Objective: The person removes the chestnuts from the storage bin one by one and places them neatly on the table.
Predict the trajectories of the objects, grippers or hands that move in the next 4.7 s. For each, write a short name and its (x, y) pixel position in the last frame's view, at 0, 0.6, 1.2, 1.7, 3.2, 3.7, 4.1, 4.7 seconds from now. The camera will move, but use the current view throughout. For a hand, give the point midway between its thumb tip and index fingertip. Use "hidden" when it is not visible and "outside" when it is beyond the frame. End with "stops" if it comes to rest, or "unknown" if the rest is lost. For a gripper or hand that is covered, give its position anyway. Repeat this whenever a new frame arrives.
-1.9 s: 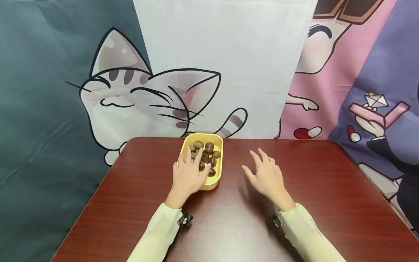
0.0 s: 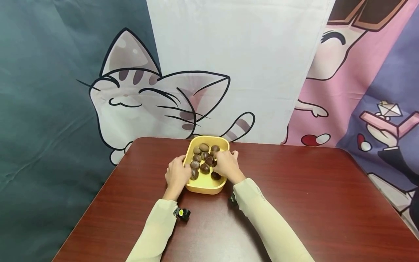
brown chestnut: (215, 163) (214, 164) (216, 157) (232, 147) (236, 160) stops
right hand: (215, 167) (216, 167) (215, 163) (229, 150) (235, 161) (229, 149) (208, 153) (201, 168)

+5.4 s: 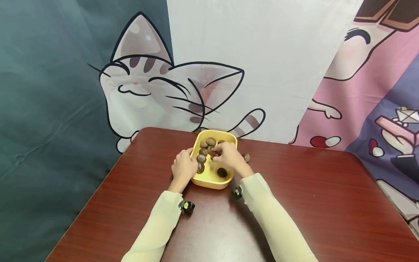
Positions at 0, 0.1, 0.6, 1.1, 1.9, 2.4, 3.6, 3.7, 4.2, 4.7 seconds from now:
brown chestnut: (215, 153) (220, 149) (256, 144) (256, 154) (253, 157) (254, 158) hidden hidden (255, 160) (255, 160)
right hand: (213, 157) (218, 151) (248, 144) (255, 153) (254, 157) (254, 157) (233, 147) (229, 150) (217, 161) (217, 169)

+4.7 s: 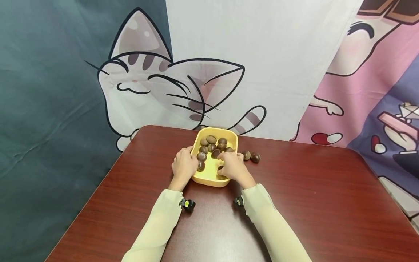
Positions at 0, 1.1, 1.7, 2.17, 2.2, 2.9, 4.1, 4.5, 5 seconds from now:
brown chestnut: (221, 170) (218, 165) (233, 149) (260, 148) (262, 148) (265, 157) stops
right hand: (218, 167) (215, 164) (227, 151) (256, 147) (257, 147) (266, 153) (265, 156) (259, 146) (227, 142)

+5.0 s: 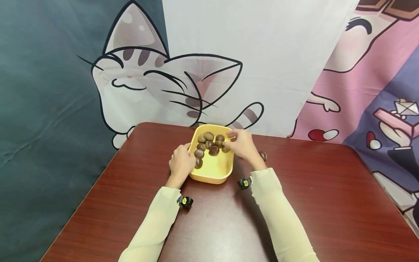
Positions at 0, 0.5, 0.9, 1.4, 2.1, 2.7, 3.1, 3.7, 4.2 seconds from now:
brown chestnut: (198, 163) (198, 163) (198, 163) (198, 161) (198, 160) (213, 150) (228, 146) (252, 145) (266, 147)
right hand: (224, 139) (201, 151) (196, 158) (197, 165) (198, 165) (212, 152) (228, 147) (252, 146) (267, 147)

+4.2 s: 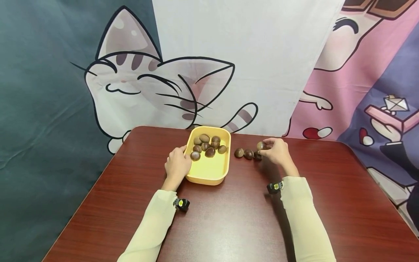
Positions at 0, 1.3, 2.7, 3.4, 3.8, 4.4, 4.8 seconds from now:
brown chestnut: (261, 146) (268, 155) stops
right hand: (262, 146) (269, 156) (216, 141) (208, 152) (209, 153) (210, 156) (207, 153)

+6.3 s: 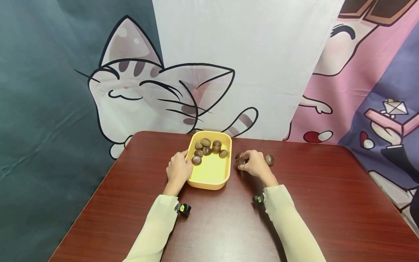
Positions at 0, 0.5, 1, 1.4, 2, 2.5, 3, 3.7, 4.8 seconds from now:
brown chestnut: (196, 160) (196, 160) (196, 160) (196, 160) (196, 160) (196, 160) (196, 162) (196, 162) (233, 150)
right hand: (240, 163) (241, 170) (239, 166) (220, 151) (199, 156) (196, 161) (195, 164) (196, 164) (232, 152)

